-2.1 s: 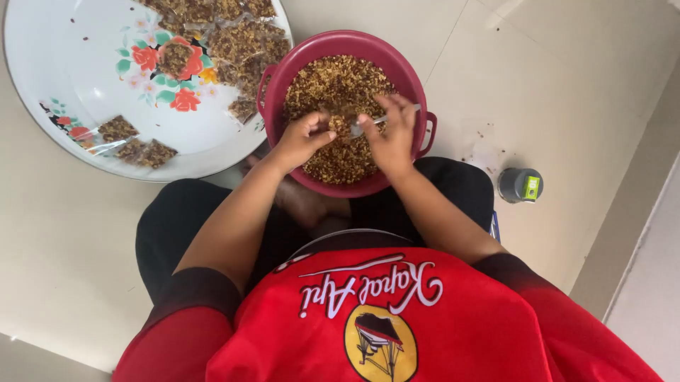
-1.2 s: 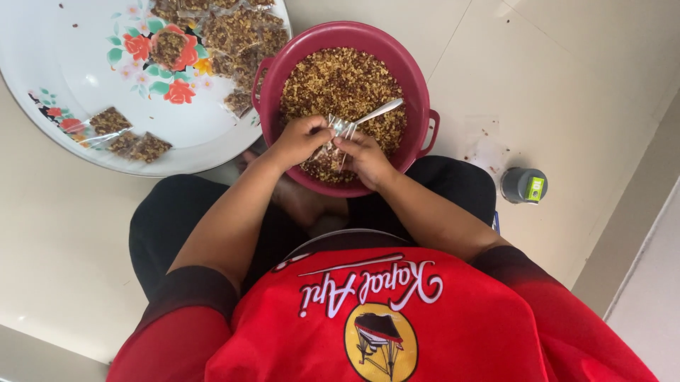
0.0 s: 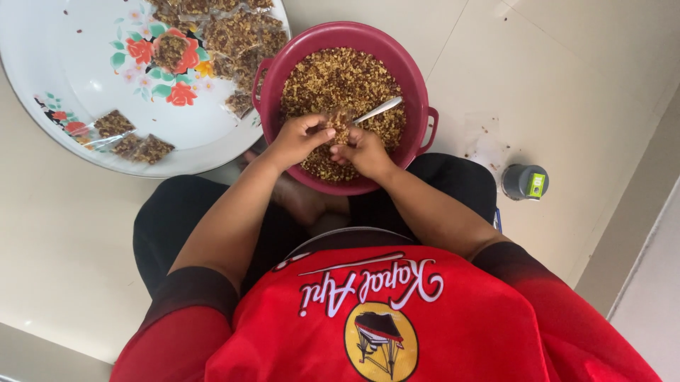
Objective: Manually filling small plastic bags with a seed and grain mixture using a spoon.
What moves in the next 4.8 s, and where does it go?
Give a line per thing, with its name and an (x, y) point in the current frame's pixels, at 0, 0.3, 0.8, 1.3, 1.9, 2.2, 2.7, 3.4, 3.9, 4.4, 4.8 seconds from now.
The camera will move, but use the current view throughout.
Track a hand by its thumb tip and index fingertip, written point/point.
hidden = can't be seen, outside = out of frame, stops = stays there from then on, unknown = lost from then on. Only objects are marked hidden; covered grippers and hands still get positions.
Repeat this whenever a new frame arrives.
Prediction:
left hand: (334, 134)/(333, 126) (335, 140)/(334, 127) (335, 154)/(335, 142) (340, 158)/(338, 146) (330, 152)/(334, 141) (335, 152)/(337, 135) (338, 154)/(333, 142) (342, 154)/(341, 132) (342, 156)/(330, 146) (342, 154)/(339, 136) (339, 138)/(335, 132)
right hand: (335, 149)/(337, 141) (336, 141)/(349, 118) (339, 134)/(333, 125) (342, 131)/(337, 131) (347, 124)/(340, 122) (341, 130)/(334, 124) (345, 129)/(338, 120) (347, 123)/(339, 123) (351, 118)/(343, 119) (345, 127)/(336, 122) (343, 130)/(341, 122)

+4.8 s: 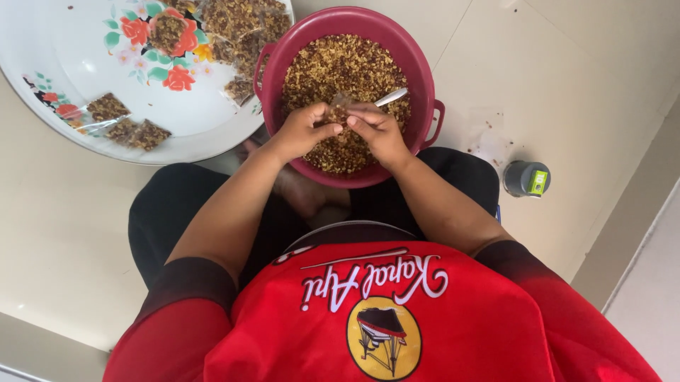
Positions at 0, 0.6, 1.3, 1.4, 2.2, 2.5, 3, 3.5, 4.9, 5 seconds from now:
small clear plastic bag: (338, 114) (342, 128) (234, 72) (190, 80) (150, 123) (167, 119) (172, 121) (178, 123) stops
small clear plastic bag: (487, 120) (487, 120) (487, 120) (487, 120) (487, 120) (487, 120) (487, 120) (487, 120) (489, 105) (512, 95)
left hand: (341, 129)/(336, 123) (335, 122)/(336, 115) (217, 69)/(201, 46) (171, 81)/(143, 45) (145, 137)/(127, 128) (155, 138)/(146, 147) (193, 114)/(179, 110) (337, 151)/(329, 149) (329, 148)/(324, 143) (331, 147)/(332, 137)
right hand: (345, 120)/(343, 112) (334, 141)/(338, 121) (380, 103)/(377, 96) (415, 84)/(413, 77) (479, 150)/(488, 153) (485, 149)/(492, 151) (515, 139)/(514, 130) (462, 117)/(464, 110) (480, 108)/(480, 107) (496, 95)/(496, 92)

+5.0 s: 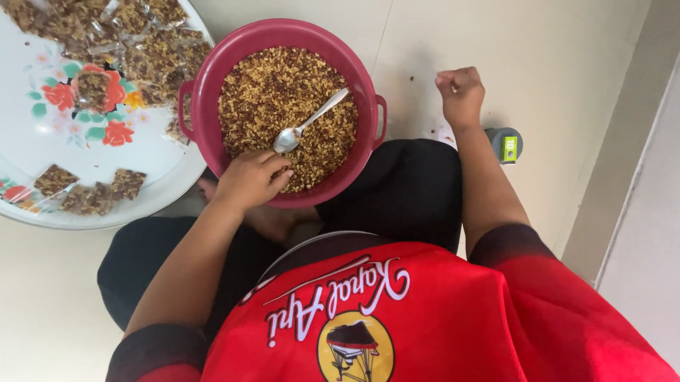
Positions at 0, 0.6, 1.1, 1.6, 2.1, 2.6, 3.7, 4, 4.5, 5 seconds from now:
small clear plastic bag: (446, 82) (317, 166) (299, 164) (289, 149) (298, 167) (305, 171) (292, 168) (290, 169) (287, 171) (294, 163)
left hand: (286, 173)/(285, 163) (320, 178)/(320, 171) (299, 175)/(303, 170) (290, 154)/(285, 135) (295, 159)/(288, 136) (286, 152)/(288, 148) (284, 150)/(285, 148) (292, 153)/(293, 152) (288, 152)/(288, 152) (310, 180)/(305, 148)
right hand: (440, 81)/(439, 78) (451, 119)/(460, 108) (452, 147)/(446, 109) (456, 136)/(464, 114) (296, 155)/(299, 151) (301, 145)/(298, 143) (297, 138)/(291, 145) (296, 146)/(298, 144) (293, 173)/(300, 170) (293, 159)/(296, 167)

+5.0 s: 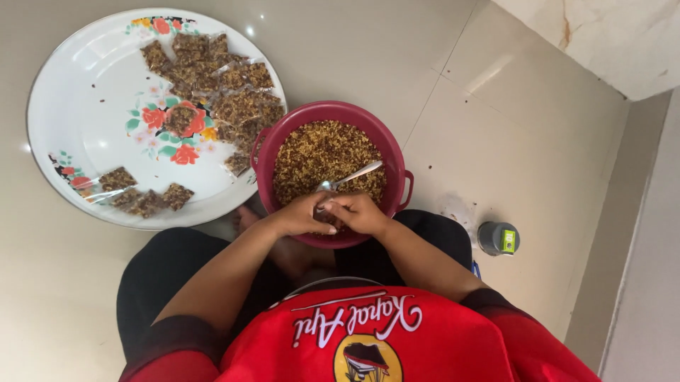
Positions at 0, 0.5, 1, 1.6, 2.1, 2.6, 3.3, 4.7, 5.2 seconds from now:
small clear plastic bag: (326, 213) (316, 204) (309, 194) (314, 200) (315, 210) (315, 206) (324, 220) (320, 210) (316, 214)
left hand: (335, 231)/(336, 202) (322, 216)/(326, 193) (318, 204)/(314, 182) (321, 216)/(322, 187) (318, 220)/(328, 199) (324, 213)/(325, 201) (322, 202)/(324, 196) (320, 232)/(330, 193) (327, 227)/(331, 202)
right hand: (330, 209)/(329, 217) (324, 213)/(318, 199) (354, 181)/(348, 173) (331, 212)/(327, 203) (324, 215)/(323, 212) (329, 209)/(329, 207) (336, 204)/(331, 194) (322, 223)/(322, 218) (326, 220)/(321, 218)

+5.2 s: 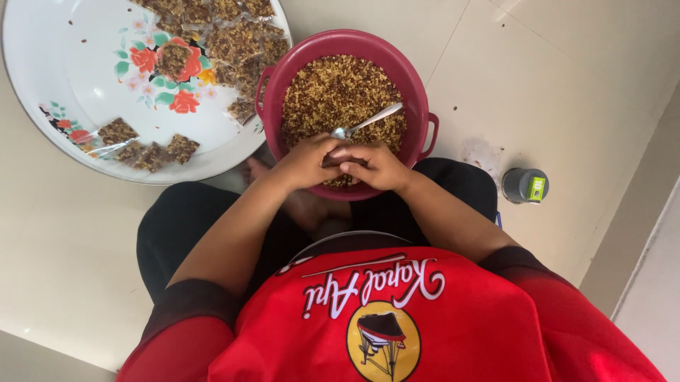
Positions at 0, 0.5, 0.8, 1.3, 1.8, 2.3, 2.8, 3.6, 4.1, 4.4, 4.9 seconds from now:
metal spoon: (368, 121) (368, 121) (368, 121) (367, 122) (373, 125) (397, 115) (394, 123) (401, 124) (396, 126) (385, 125) (404, 95)
small clear plastic bag: (333, 159) (333, 154) (334, 145) (331, 141) (328, 138) (325, 139) (326, 141) (330, 142) (332, 141) (335, 140) (328, 124)
left hand: (344, 173)/(347, 145) (347, 167)/(347, 138) (347, 158)/(343, 136) (342, 155)/(336, 129) (341, 151)/(333, 127) (338, 151)/(332, 127) (340, 153)/(333, 128) (343, 157)/(334, 126) (342, 156)/(336, 127) (344, 159)/(337, 127) (330, 152)/(332, 123)
right hand: (344, 165)/(338, 163) (345, 160)/(335, 153) (348, 153)/(340, 140) (381, 130)/(378, 113) (386, 131)/(388, 126) (414, 96)/(414, 100) (420, 101)/(411, 100) (434, 110)/(429, 103) (427, 115)/(420, 108) (417, 119)/(408, 113) (439, 94)/(434, 91)

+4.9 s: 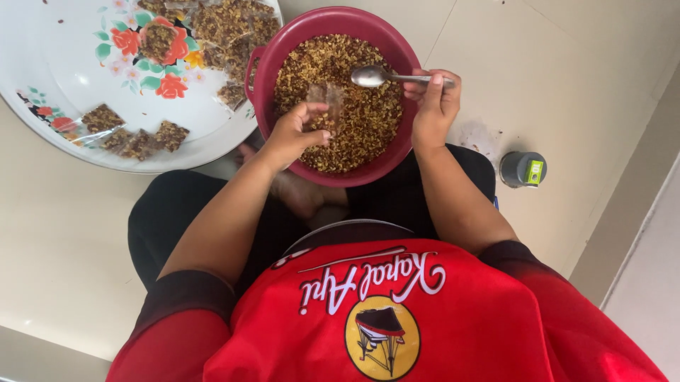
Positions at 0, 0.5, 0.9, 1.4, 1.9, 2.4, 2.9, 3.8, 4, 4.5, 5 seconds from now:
metal spoon: (402, 77) (367, 107) (371, 112) (413, 90) (410, 95) (404, 99) (405, 99) (397, 89) (380, 95) (363, 116) (407, 87)
small clear plastic bag: (323, 109) (323, 106) (328, 112) (340, 127) (343, 128) (344, 129) (344, 129) (328, 124) (329, 117) (332, 112) (336, 118)
left hand: (326, 139)/(327, 108) (326, 136)/(325, 101) (330, 139)/(326, 104) (336, 150)/(338, 124) (336, 151)/(340, 126) (337, 154)/(341, 128) (339, 154)/(339, 127) (329, 137)/(329, 120) (331, 134)/(328, 113) (327, 123)/(327, 116) (332, 130)/(332, 114)
right hand: (439, 77)/(433, 73) (396, 91)/(388, 93) (395, 92)/(388, 95) (462, 73)/(450, 70) (463, 77)/(448, 73) (453, 84)/(438, 78) (452, 88)/(438, 81) (446, 80)/(435, 76) (419, 82)/(408, 83) (384, 98)/(375, 103) (457, 76)/(447, 73)

